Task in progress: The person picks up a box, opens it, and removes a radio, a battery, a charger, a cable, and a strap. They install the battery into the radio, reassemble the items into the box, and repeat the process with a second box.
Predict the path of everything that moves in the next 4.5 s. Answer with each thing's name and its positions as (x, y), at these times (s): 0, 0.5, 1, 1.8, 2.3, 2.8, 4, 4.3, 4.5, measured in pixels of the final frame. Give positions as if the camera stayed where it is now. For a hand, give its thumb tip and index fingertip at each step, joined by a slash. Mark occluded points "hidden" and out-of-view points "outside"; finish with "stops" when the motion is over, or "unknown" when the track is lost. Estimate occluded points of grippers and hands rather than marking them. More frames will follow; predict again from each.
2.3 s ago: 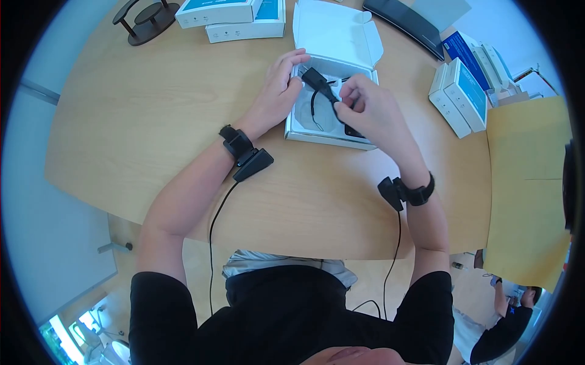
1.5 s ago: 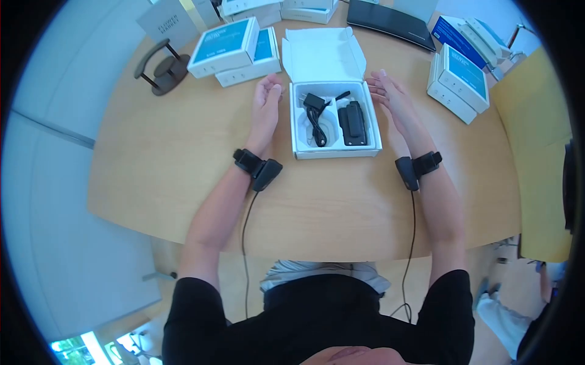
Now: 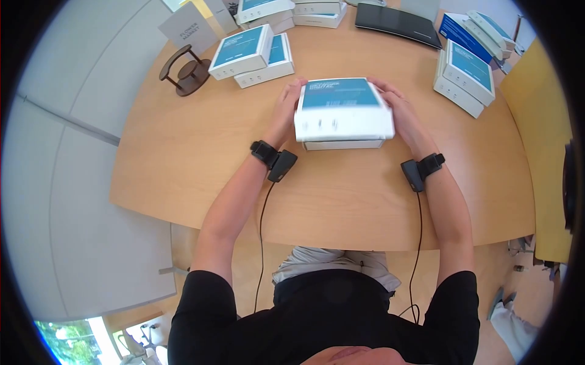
white and teal cardboard box: (343, 111) (342, 118) (351, 108) (340, 89) (341, 93) stops
left hand: (300, 83)/(308, 82) (317, 97)/(307, 83) (314, 90)/(305, 66) (326, 93)/(310, 69) (321, 86)/(306, 67) (322, 89)/(309, 68) (286, 66)/(311, 59) (291, 57)/(311, 63) (293, 53)/(312, 65)
right hand: (379, 91)/(368, 80) (370, 92)/(367, 88) (382, 83)/(378, 78) (398, 73)/(387, 66) (374, 91)/(376, 64) (396, 64)/(384, 54) (376, 87)/(379, 66) stops

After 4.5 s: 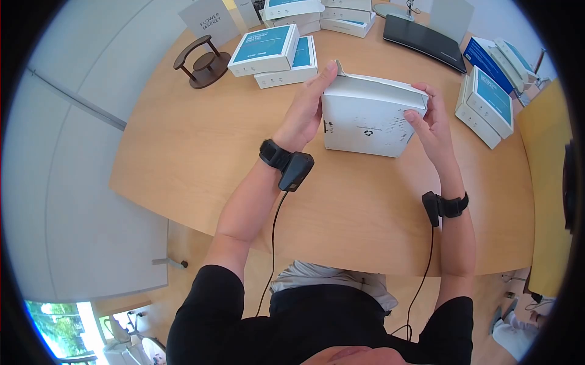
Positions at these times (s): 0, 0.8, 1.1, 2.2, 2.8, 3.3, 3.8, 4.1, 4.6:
white and teal cardboard box: (371, 114) (371, 114) (372, 114) (484, 70) (488, 81) stops
white and teal cardboard box: (264, 49) (264, 49) (264, 49) (264, 49) (264, 49) (264, 49) (267, 48) (272, 46) (367, 106)
left hand: (329, 62)/(344, 77) (327, 75)/(345, 76) (355, 99)/(348, 82) (355, 122)/(341, 90) (334, 103)/(324, 81) (255, 79)/(252, 47) (247, 75)/(250, 51) (251, 72)/(254, 48) (336, 131)/(354, 108)
right hand: (406, 111)/(413, 87) (406, 112)/(412, 89) (409, 107)/(412, 84) (506, 92)/(513, 91) (506, 93)/(508, 90) (444, 108)/(431, 122) (441, 110)/(430, 124) stops

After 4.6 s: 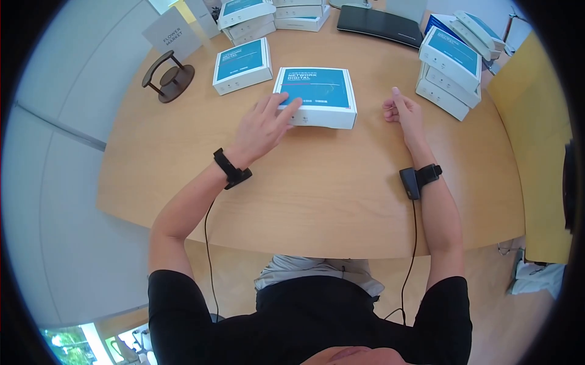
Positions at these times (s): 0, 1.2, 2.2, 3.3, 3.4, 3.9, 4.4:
white and teal cardboard box: (314, 96) (313, 111) (319, 109) (327, 111) stops
bundled black cable: hidden (314, 91) (314, 91) (314, 91) (314, 91) (315, 92) (352, 77)
left hand: (287, 124)/(299, 100) (270, 44)/(258, 28) (292, 90)/(296, 73) (293, 104)/(293, 84) stops
right hand: (395, 89)/(387, 104) (393, 90)/(385, 105) (392, 90)/(385, 105) (327, 99)/(324, 89) (320, 100)/(314, 91) (331, 90)/(332, 88) (366, 79)/(369, 76)

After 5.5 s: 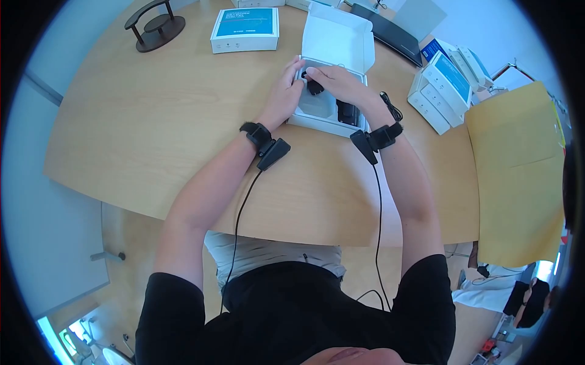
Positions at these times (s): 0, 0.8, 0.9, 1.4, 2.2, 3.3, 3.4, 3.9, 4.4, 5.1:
short black strap: (305, 75) (396, 77) (389, 90) (385, 95) (378, 101) stops
black plug charger: (314, 87) (314, 87) (314, 87) (314, 87) (373, 67) hidden hidden (375, 98) stops
thin white packaged stick: hidden (323, 83) (323, 83) (323, 83) (323, 83) (323, 83) (318, 82) (387, 77) hidden hidden
black handheld radio: (347, 111) (347, 111) (347, 111) (347, 111) (347, 111) (347, 111) (347, 111) (347, 111) (347, 111) (358, 100)
right hand: (309, 70)/(310, 79) (400, 70)/(393, 75) (391, 85)/(391, 94) (348, 91)/(343, 80) (375, 75)/(377, 63) (325, 73)/(327, 85) (320, 75)/(326, 87) (395, 66)/(384, 71) (368, 86)/(368, 87) (363, 89)/(363, 84)

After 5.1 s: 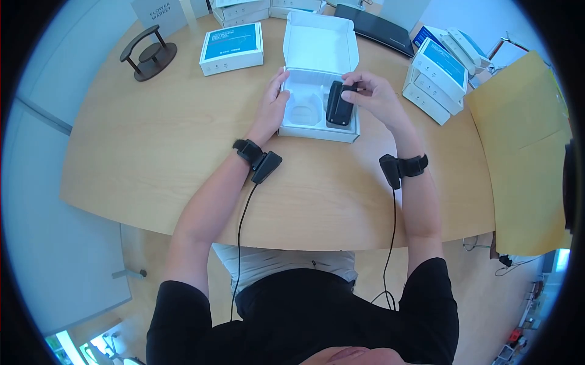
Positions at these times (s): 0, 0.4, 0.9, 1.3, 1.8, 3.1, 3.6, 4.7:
black handheld radio: (341, 103) (341, 89) (308, 52) (302, 53) (296, 57) (301, 34) (312, 43) (326, 55)
left hand: (287, 91)/(289, 72) (314, 66)/(317, 63) (278, 29)/(309, 37) (263, 30)/(303, 36) (260, 34)/(298, 44) (267, 25)/(301, 12) (336, 45)/(317, 23) (345, 57)/(337, 39)
right hand: (345, 91)/(346, 86) (349, 68)/(340, 62) (321, 76)/(315, 80) (313, 84)/(307, 80) (309, 88)/(308, 85) (327, 77)/(336, 44) (315, 86)/(337, 49) (317, 104)/(343, 24)

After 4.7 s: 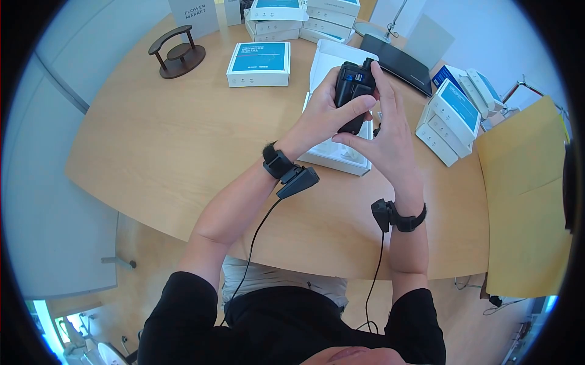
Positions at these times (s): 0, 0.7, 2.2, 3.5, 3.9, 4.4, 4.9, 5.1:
black handheld radio: (355, 94) (344, 87) (359, 97) (360, 105) (405, 99) (356, 136) (351, 141) (351, 142)
left hand: (371, 99)/(365, 78) (324, 63)/(349, 66) (376, 104)/(366, 73) (373, 97)/(367, 85) (324, 82)/(325, 73) (308, 120)/(312, 105) stops
right hand: (337, 137)/(374, 66) (338, 130)/(361, 74) (336, 140)/(379, 63) (343, 134)/(370, 71) (404, 112)/(411, 72) (348, 155)/(359, 112) (348, 154)/(352, 123) (383, 127)/(380, 117)

